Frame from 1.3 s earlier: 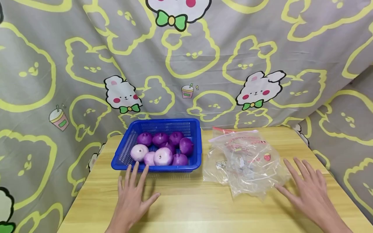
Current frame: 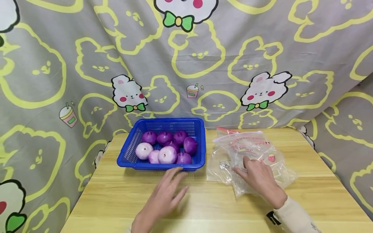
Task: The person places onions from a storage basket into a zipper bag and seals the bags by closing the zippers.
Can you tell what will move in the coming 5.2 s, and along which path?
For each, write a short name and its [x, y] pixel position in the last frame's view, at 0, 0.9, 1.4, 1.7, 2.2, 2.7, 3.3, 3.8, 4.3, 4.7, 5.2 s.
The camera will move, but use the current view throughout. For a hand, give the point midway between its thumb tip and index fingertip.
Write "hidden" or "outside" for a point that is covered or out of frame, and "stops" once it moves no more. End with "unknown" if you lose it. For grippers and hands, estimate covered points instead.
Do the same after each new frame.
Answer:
clear bag with lavender zipper: [255, 162] [249, 167] [245, 172] [244, 171] [237, 154] [235, 144] [234, 159] [229, 149] [228, 150] [232, 149] [238, 165]
left hand: [187, 182] [214, 177] [206, 157] [216, 167] [216, 160] [234, 166] [221, 169] [209, 157] [212, 157] [209, 158] [224, 171]
right hand: [241, 170] [249, 179] [255, 200] [255, 204] [239, 156] [224, 154] [237, 153] [249, 147] [241, 149] [258, 149] [249, 149]

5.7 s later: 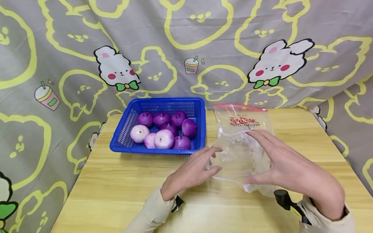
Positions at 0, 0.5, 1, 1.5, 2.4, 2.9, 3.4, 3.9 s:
clear bag with lavender zipper: [244, 162] [241, 160] [239, 158] stops
left hand: [223, 159] [216, 152] [200, 137] [197, 143] [173, 136] [169, 136] [168, 136] [170, 132]

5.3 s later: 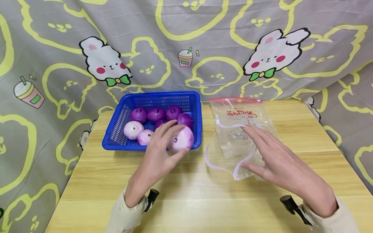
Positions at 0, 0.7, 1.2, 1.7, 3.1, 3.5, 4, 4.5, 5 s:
clear bag with lavender zipper: [235, 153] [240, 153] [241, 151] [243, 149] [242, 160] [241, 160] [245, 160] stops
pale peeled onion: [181, 138] [219, 153] [231, 152] [246, 149] stops
left hand: [187, 140] [221, 155] [228, 156] [224, 158] [219, 175] [203, 156] [188, 136] [181, 132] [179, 133]
right hand: [243, 146] [240, 148] [243, 148] [252, 146] [250, 151] [250, 151] [256, 153] [253, 153] [254, 156]

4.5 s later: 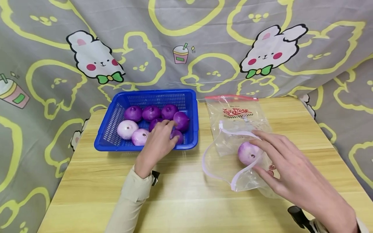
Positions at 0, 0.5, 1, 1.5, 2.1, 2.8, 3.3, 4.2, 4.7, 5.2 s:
clear bag with lavender zipper: [242, 161] [243, 160] [247, 159] [254, 143] [235, 144] [235, 142] [236, 142] [236, 143] [236, 148] [238, 147]
pale peeled onion: [249, 153] [249, 153] [255, 159] [267, 145] [241, 139] stops
purple onion: [176, 137] [176, 137] [176, 137] [177, 137] [176, 136] [174, 134] [174, 133] [201, 145] [221, 157] [233, 148]
left hand: [177, 131] [175, 133] [174, 134] [175, 133] [176, 132] [175, 130] [176, 129] [205, 145] [228, 162] [231, 171]
right hand: [252, 154] [253, 157] [262, 157] [275, 142] [251, 141] [250, 135] [251, 135] [250, 135] [249, 141] [257, 145]

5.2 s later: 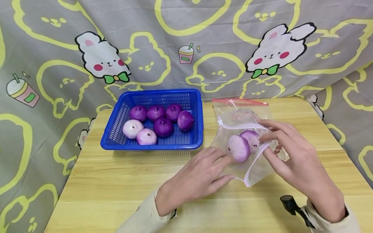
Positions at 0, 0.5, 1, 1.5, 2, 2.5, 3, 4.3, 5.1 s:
clear bag with lavender zipper: [244, 148] [249, 150] [252, 151] [249, 150] [250, 149] [251, 148] [252, 149] [251, 149] [249, 150]
left hand: [236, 171] [234, 177] [232, 171] [227, 165] [213, 151] [190, 133] [176, 129] [148, 129] [150, 130]
right hand: [264, 145] [280, 140] [288, 138] [271, 141] [272, 139] [273, 138] [274, 138] [276, 140] [270, 143]

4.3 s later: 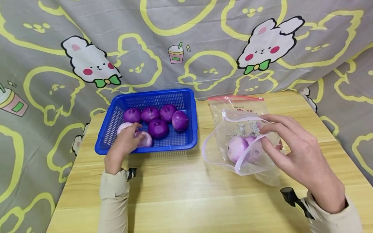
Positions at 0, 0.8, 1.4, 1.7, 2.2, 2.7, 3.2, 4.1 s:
clear bag with lavender zipper: [242, 148] [240, 148] [241, 148] [242, 148] [243, 148] [250, 148] [256, 152] [256, 145]
pale pinkish onion: [143, 139] [144, 138] [148, 125] [157, 126] [182, 133] [230, 144] [253, 145] [253, 150]
left hand: [142, 131] [144, 132] [149, 119] [157, 119] [181, 126] [227, 138] [252, 142] [262, 151]
right hand: [266, 137] [261, 140] [262, 140] [262, 140] [263, 140] [264, 137] [265, 139] [293, 143]

